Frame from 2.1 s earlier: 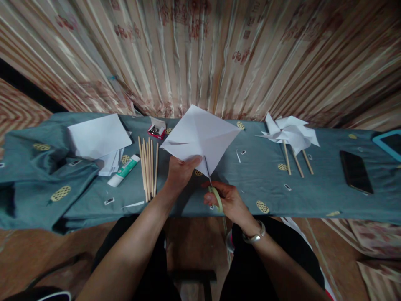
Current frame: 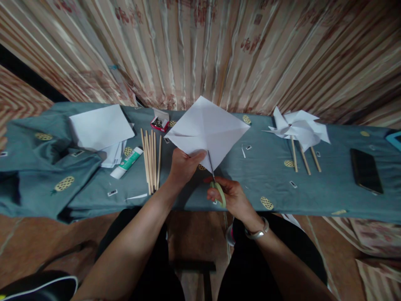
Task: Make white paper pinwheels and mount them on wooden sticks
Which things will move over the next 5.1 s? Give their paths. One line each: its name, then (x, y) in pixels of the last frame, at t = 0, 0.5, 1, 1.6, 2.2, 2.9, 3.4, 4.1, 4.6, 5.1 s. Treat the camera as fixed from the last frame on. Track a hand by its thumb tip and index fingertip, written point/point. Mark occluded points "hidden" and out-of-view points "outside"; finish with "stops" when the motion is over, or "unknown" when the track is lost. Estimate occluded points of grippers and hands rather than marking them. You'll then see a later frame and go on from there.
creased white paper square: (206, 134) (209, 138) (208, 138) (209, 140) (212, 141) (212, 141) (211, 140) (202, 135) (207, 139) (231, 159)
green-handled scissors: (214, 180) (216, 179) (216, 178) (218, 178) (218, 177) (218, 177) (219, 177) (218, 184) (247, 166) (266, 160)
left hand: (208, 152)/(203, 150) (211, 156)/(206, 153) (211, 156)/(207, 153) (213, 158)/(209, 155) (217, 159)/(211, 154) (217, 157)/(210, 154) (216, 159)/(211, 155) (209, 152)/(202, 144) (215, 155)/(205, 144) (205, 158)/(212, 157)
right hand: (205, 192)/(203, 184) (206, 189)/(204, 184) (205, 188)/(205, 184) (206, 185)/(208, 186) (206, 182)/(208, 187) (207, 182)/(207, 188) (209, 181)/(208, 191) (214, 191)/(207, 198) (237, 168)/(231, 164) (247, 170)/(252, 165)

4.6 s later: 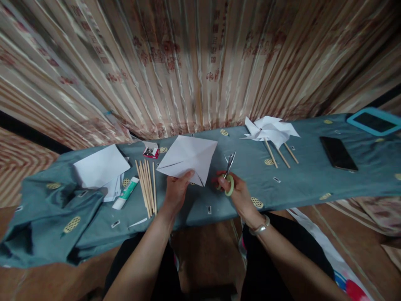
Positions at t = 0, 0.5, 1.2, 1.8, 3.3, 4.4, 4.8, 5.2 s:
creased white paper square: (189, 159) (211, 171) (192, 168) (190, 161) (189, 159) (194, 159) (195, 162) (200, 159)
green-handled scissors: (227, 174) (239, 166) (219, 193) (199, 196) (199, 191) (213, 176) (211, 178) (215, 178)
left hand: (197, 171)/(189, 163) (187, 175)/(197, 173) (187, 165)/(184, 163) (184, 163)/(180, 161) (186, 164)/(182, 161) (189, 162)/(185, 159) (191, 164)/(185, 160) (188, 166)/(185, 163)
right hand: (217, 178)/(216, 175) (226, 178)/(231, 172) (212, 202)/(208, 197) (195, 200)/(189, 208) (189, 198)/(194, 208) (199, 186)/(203, 177) (202, 186)/(204, 176) (213, 185)/(209, 173)

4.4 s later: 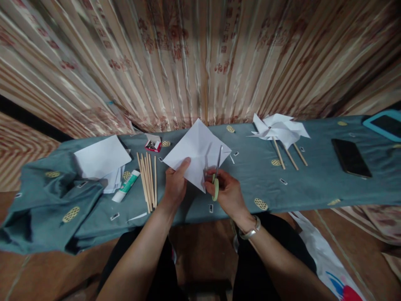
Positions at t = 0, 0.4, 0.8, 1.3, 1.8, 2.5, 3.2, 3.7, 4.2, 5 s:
creased white paper square: (198, 155) (199, 158) (204, 156) (188, 153) (174, 140) (183, 143) stops
green-handled scissors: (217, 174) (215, 176) (218, 176) (231, 170) (203, 198) (202, 193) stops
left hand: (193, 158)/(188, 155) (195, 160)/(189, 155) (192, 162)/(188, 159) (184, 163)/(180, 166) (174, 153)/(170, 152) (182, 157)/(179, 155) (182, 157)/(178, 157) (183, 158)/(179, 156) (182, 157)/(178, 156) (181, 157)/(177, 153)
right hand: (202, 183)/(206, 175) (205, 184)/(207, 174) (216, 183)/(213, 171) (219, 177)/(224, 163) (194, 206)/(193, 205) (194, 200)/(194, 202) (195, 200)/(194, 200) (194, 200)/(194, 200) (192, 205)/(194, 199) (190, 204)/(194, 199)

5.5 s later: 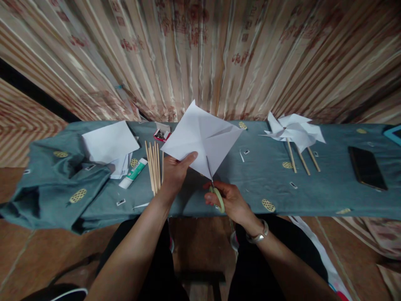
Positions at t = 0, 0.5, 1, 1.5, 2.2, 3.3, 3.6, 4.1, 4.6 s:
creased white paper square: (201, 140) (200, 140) (206, 144) (206, 143) (208, 145) (194, 138) (186, 134) (210, 141) (217, 147)
green-handled scissors: (213, 185) (212, 185) (215, 183) (215, 183) (216, 183) (213, 187) (212, 194) (242, 162) (252, 161)
left hand: (198, 153)/(193, 147) (199, 153)/(193, 148) (202, 157)/(198, 153) (203, 156)/(198, 152) (205, 159)/(200, 156) (193, 150)/(186, 143) (185, 144)/(178, 138) (211, 153)/(203, 148) (191, 147)/(195, 148)
right hand: (202, 195)/(203, 191) (200, 195)/(202, 191) (202, 193)/(203, 191) (203, 192)/(205, 192) (204, 190)/(207, 193) (206, 196)/(204, 197) (205, 208)/(202, 203) (223, 167)/(229, 161) (234, 166)/(240, 160)

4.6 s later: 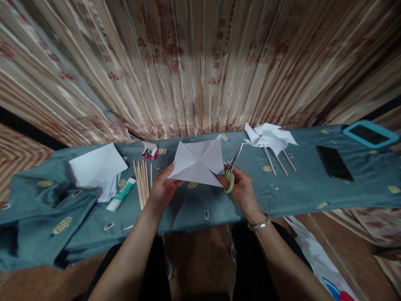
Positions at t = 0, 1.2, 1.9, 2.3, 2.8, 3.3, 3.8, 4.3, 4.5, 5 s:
creased white paper square: (199, 161) (183, 162) (185, 162) (185, 160) (188, 161) (191, 165) stops
green-handled scissors: (231, 171) (208, 196) stops
left hand: (174, 164)/(180, 164) (173, 170)/(171, 167) (175, 170)/(173, 167) (175, 169)/(173, 166) (178, 171)/(176, 168) stops
right hand: (215, 177)/(221, 170) (203, 207)/(206, 210) (202, 206)/(203, 209) (204, 203)/(202, 206) (203, 201)/(200, 204) (202, 203)/(200, 205) (201, 204)/(200, 204) (200, 205)/(201, 205) (199, 208)/(201, 205) (199, 204)/(201, 205)

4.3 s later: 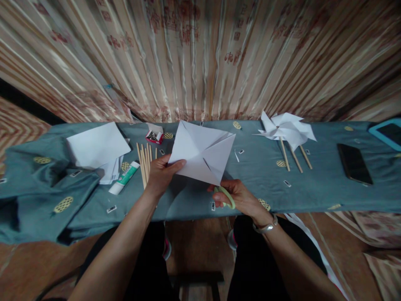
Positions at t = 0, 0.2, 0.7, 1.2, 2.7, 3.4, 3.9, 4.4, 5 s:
creased white paper square: (201, 152) (201, 152) (201, 153) (201, 155) (189, 132) (191, 133) (189, 132) stops
green-handled scissors: (219, 186) (218, 186) (218, 186) (224, 188) (203, 185) stops
left hand: (189, 161)/(185, 157) (188, 161)/(184, 156) (188, 161)/(184, 157) (181, 156)/(182, 162) (192, 149)/(186, 147) (193, 151)/(188, 151) (192, 150)/(186, 148) stops
right hand: (211, 197)/(209, 196) (210, 200)/(209, 196) (210, 196)/(210, 196) (216, 200)/(213, 197) (195, 192)/(190, 192) (194, 191)/(190, 191) (193, 193)/(192, 191) (191, 196)/(194, 191) (191, 196)/(193, 192)

